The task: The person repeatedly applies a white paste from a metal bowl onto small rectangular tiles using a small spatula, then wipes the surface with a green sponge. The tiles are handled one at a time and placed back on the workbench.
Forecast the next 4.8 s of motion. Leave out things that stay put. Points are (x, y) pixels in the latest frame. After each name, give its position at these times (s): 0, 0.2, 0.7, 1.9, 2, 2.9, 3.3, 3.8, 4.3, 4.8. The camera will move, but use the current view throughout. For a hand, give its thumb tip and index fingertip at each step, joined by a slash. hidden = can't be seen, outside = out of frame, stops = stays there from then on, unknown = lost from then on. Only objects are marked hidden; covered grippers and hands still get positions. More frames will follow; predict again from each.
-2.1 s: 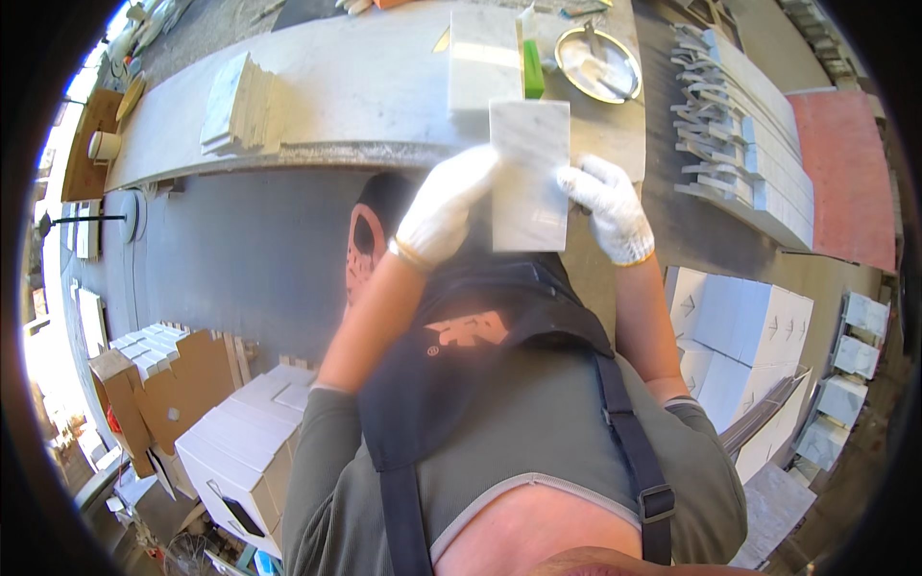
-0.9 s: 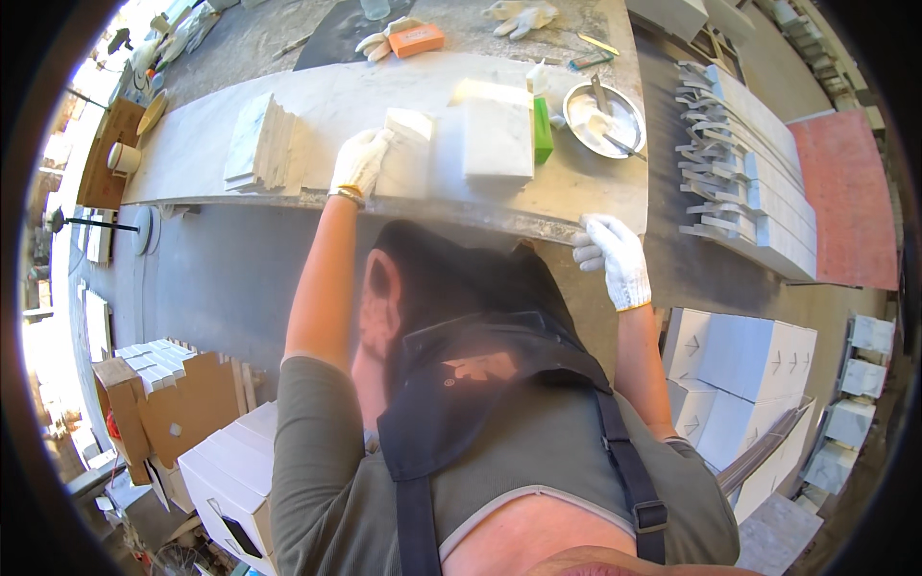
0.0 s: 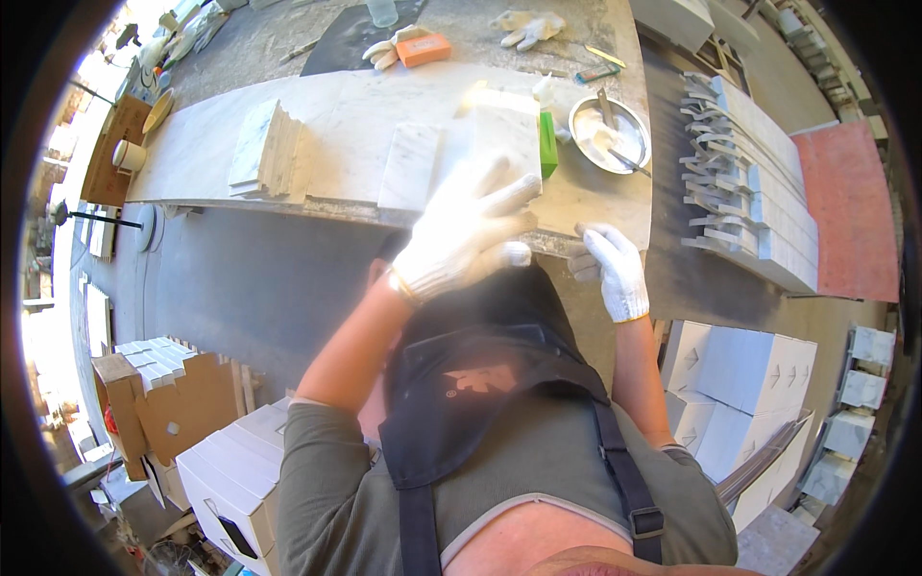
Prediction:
white marble tile: (506, 130) (506, 130) (506, 157) (496, 266) (492, 262) (252, 144) stops
left hand: (526, 252)/(528, 215) (455, 215)/(455, 186) (468, 208)/(466, 183) (475, 301)/(476, 275) (468, 297)/(468, 270) (372, 166)/(362, 156) (498, 159)/(478, 123) (511, 238)/(510, 196) (509, 159)/(500, 120) (547, 248)/(554, 207)
right hand: (590, 234)/(579, 229) (571, 216)/(562, 201) (545, 228)/(545, 185) (535, 228)/(522, 229) (532, 227)/(518, 227) (583, 222)/(572, 222) (580, 225)/(568, 226) (576, 230)/(565, 230) stops

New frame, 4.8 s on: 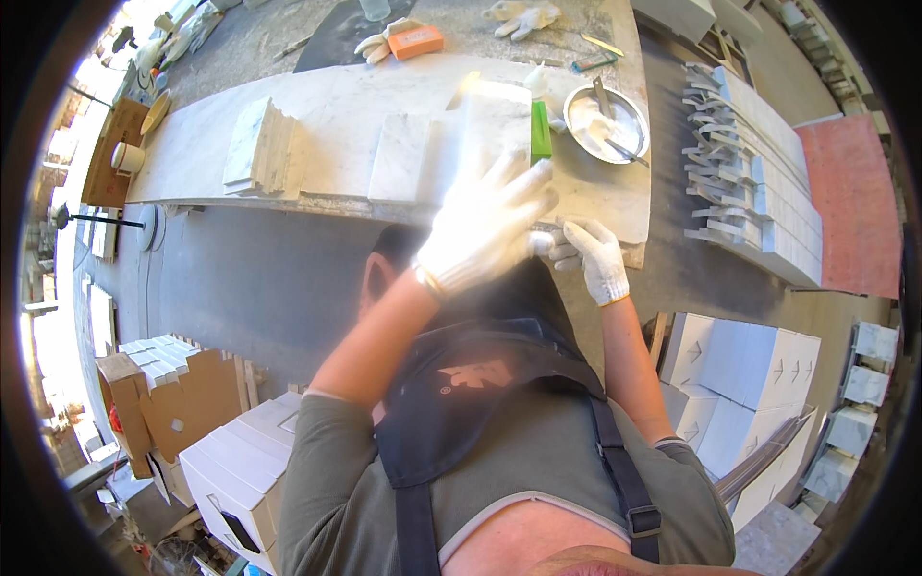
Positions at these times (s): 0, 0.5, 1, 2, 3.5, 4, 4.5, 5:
veined marble tile: (497, 127) (497, 127) (496, 154) (440, 189) (388, 153) stops
grey-white marble tile: hidden hidden hidden (490, 129) (490, 129) (490, 129) (488, 170) (487, 212)
left hand: (541, 240)/(547, 198) (443, 203)/(435, 170) (464, 223)/(459, 183) (408, 222)/(415, 207) (532, 189)/(535, 132) (464, 217)/(453, 180) (456, 218)/(458, 192) (480, 239)/(485, 225)
right hand: (568, 226)/(556, 223) (551, 216)/(548, 181) (542, 228)/(535, 192) (581, 205)/(575, 208) (573, 210)/(566, 215) (559, 207)/(555, 187) (541, 222)/(532, 199) (518, 243)/(515, 233)

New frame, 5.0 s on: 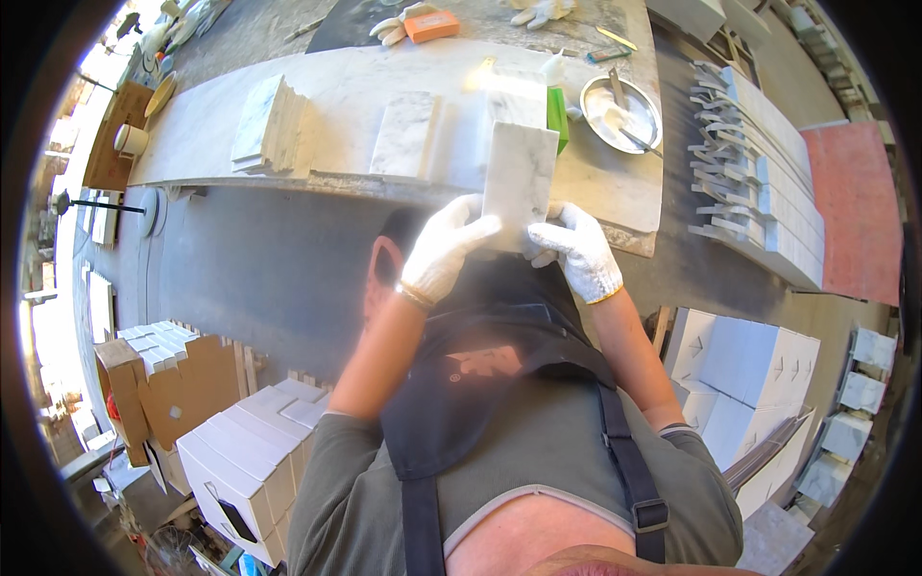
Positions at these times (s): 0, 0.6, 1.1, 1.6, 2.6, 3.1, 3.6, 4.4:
grey-white marble tile: (517, 184) (553, 226) (623, 224) (620, 212) (618, 218) (609, 222) (606, 219) (617, 208)
metal bowl of white paste: (621, 114) (621, 114) (621, 114) (621, 114) (609, 163) stops
small flat metal spatula blade: (640, 143) (640, 143) (640, 143) (639, 138) (636, 185) (636, 184) (639, 188) (633, 180)
left hand: (496, 220)/(500, 208) (520, 246)/(522, 228) (579, 216)/(577, 212) (569, 212)/(565, 209) (576, 208)/(569, 202) (572, 206)/(569, 206) (573, 209)/(568, 205) (579, 208)/(570, 200)
right hand: (534, 225)/(530, 217) (582, 207)/(575, 198) (651, 186)/(640, 179) (626, 141)/(621, 136) (646, 194)/(648, 182) (657, 198)/(657, 190) (656, 202)/(653, 185) (641, 183)/(636, 182)

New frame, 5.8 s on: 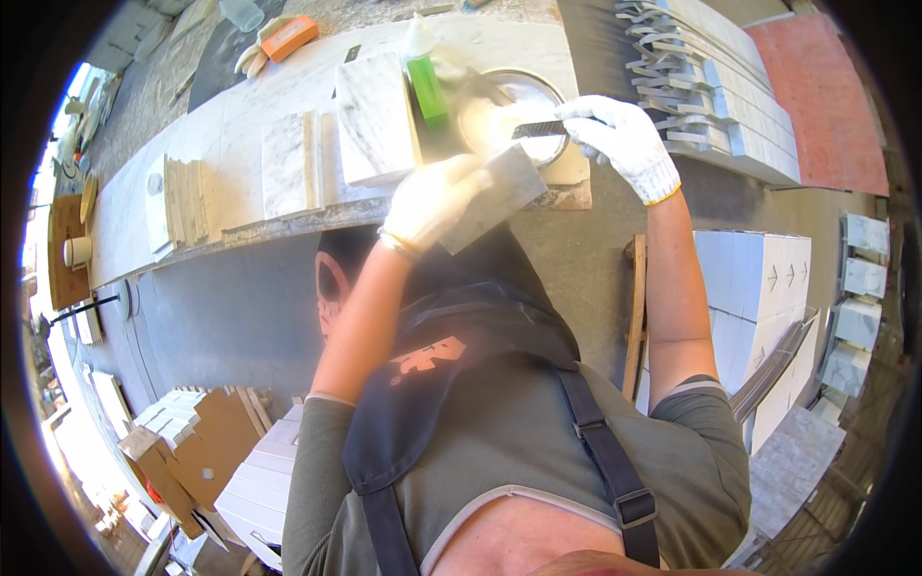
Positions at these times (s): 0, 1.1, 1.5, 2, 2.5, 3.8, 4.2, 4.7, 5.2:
small white glue bottle: (418, 39) (418, 39) (418, 39) (418, 39) (418, 39) (450, 11) (546, 140) stops
right hand: (572, 124)/(560, 118) (564, 121)/(555, 117) (572, 122)/(562, 115) (576, 135)/(565, 128) (579, 132)/(570, 129) (439, 38)/(438, 24) (568, 158)/(565, 125) (564, 168)/(558, 148) (557, 165)/(555, 141)

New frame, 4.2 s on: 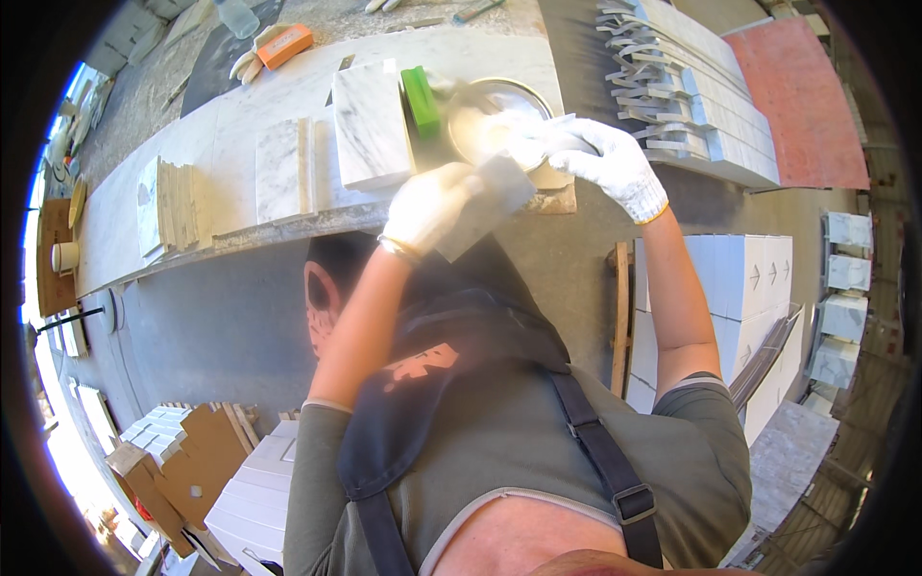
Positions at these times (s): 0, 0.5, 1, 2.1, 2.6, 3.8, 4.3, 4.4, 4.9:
small flat metal spatula blade: (553, 122) (553, 122) (553, 122) (553, 122) (553, 122) (534, 125) (533, 117) stops
small white glue bottle: (533, 145) (532, 153) (531, 152) (547, 86) (462, 55) (459, 62) stops
right hand: (554, 162)/(550, 132) (549, 173)/(543, 155) (543, 170)/(541, 147) (543, 99)/(545, 78) (468, 68)/(464, 54) (539, 123)/(534, 120) (552, 119)/(545, 113) stops

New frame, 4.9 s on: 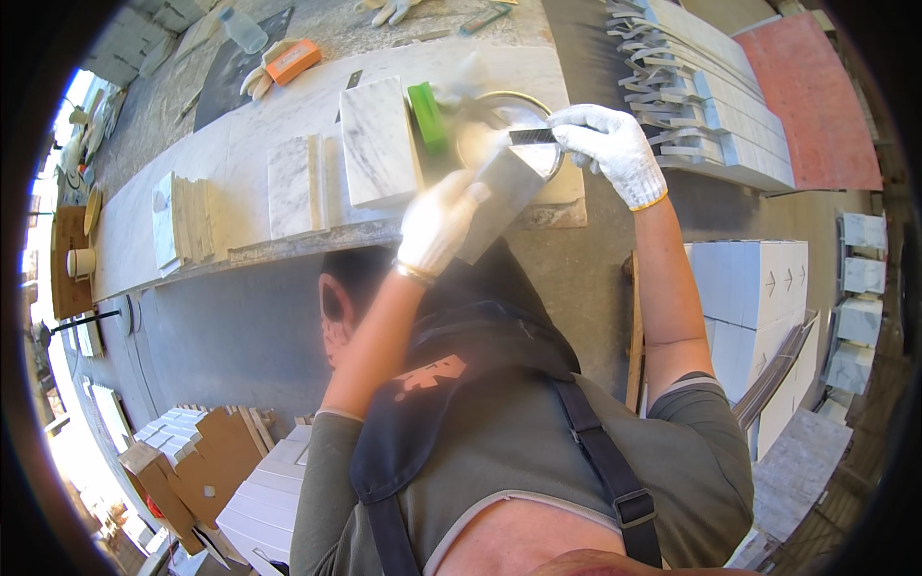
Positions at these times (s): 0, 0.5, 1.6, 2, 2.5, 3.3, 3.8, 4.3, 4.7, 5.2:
small white glue bottle: (464, 78) (464, 78) (464, 78) (470, 71) (538, 112) (529, 137) (528, 136) (529, 134) (528, 138) (536, 131)
right hand: (558, 131)/(551, 123) (567, 123)/(561, 113) (546, 123)/(553, 111) (472, 81)/(473, 69) (549, 128)/(543, 98) (552, 154)/(548, 130) (551, 153)/(549, 131) (553, 152)/(549, 127) (550, 156)/(545, 132) (551, 145)/(545, 121)

